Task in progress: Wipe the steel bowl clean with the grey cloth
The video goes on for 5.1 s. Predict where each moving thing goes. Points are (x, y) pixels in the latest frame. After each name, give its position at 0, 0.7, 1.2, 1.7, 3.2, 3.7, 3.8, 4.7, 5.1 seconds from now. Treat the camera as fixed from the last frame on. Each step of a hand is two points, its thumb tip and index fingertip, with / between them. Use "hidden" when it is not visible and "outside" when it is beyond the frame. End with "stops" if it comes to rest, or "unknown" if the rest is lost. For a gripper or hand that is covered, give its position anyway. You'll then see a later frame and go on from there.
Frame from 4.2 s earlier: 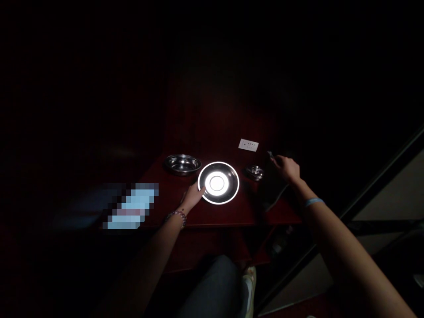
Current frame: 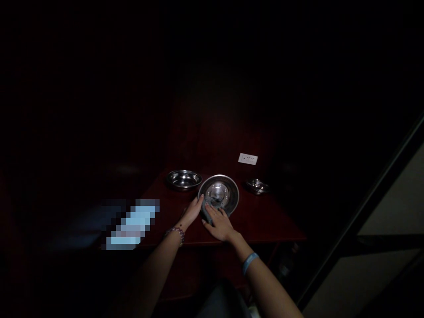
large steel bowl: (219, 195) (216, 197) (212, 195) (209, 189) (217, 191) (223, 195) stops
grey cloth: (211, 209) (228, 205) (230, 204) (233, 204) (223, 206) (228, 204) stops
left hand: (203, 195)/(205, 195) (202, 192)/(205, 196) (197, 194)/(201, 196) (192, 192)/(197, 193) (203, 194)/(205, 191) (215, 203)/(214, 195) (217, 206)/(215, 196) (210, 200)/(211, 197) (206, 196)/(208, 193)
right hand: (203, 223)/(204, 205) (215, 213)/(220, 201) unknown

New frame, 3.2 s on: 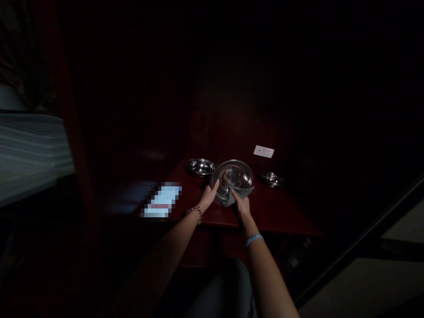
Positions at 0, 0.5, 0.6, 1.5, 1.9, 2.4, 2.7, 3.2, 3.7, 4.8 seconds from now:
left hand: (219, 181)/(221, 179) (230, 190)/(229, 183) (232, 194)/(230, 184) (225, 188)/(226, 185) (222, 184)/(224, 181) (229, 194)/(228, 188) (228, 192)/(228, 187) (220, 180)/(220, 174) (230, 189)/(227, 180) (227, 189)/(227, 188)
right hand: (232, 191)/(233, 188) (239, 190)/(240, 188) stops

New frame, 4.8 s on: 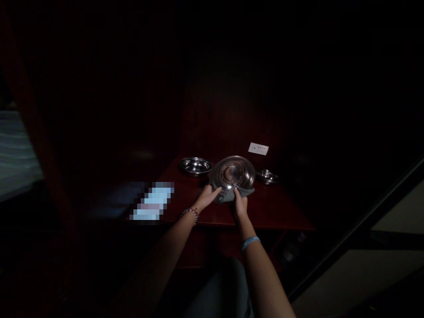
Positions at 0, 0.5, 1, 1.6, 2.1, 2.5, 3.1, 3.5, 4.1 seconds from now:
left hand: (222, 188)/(222, 187) (217, 181)/(220, 185) (226, 190)/(223, 186) (224, 191)/(223, 186) stops

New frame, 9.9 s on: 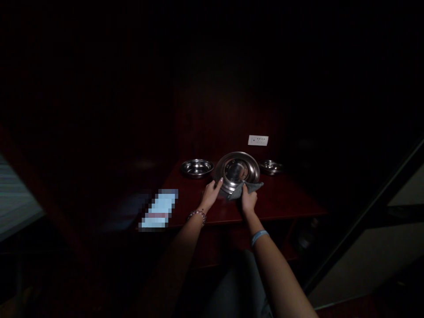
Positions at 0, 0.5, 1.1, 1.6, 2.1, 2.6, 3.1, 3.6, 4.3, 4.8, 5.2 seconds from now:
left hand: (223, 181)/(224, 183) (228, 186)/(225, 191) (233, 192)/(227, 191) (229, 187)/(227, 194) (230, 187)/(226, 190) (226, 185)/(225, 191) (226, 183)/(224, 187) (228, 186)/(225, 193) (232, 190)/(229, 192) (221, 180)/(222, 187) (231, 191)/(226, 195)

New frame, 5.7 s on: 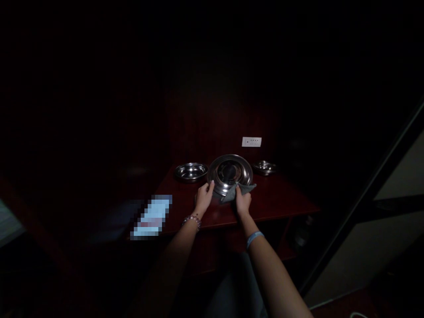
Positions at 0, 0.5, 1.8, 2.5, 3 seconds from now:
left hand: (214, 183)/(215, 189) (225, 192)/(220, 196) (221, 189)/(219, 195) (226, 193)/(218, 198) (217, 184)/(215, 192)

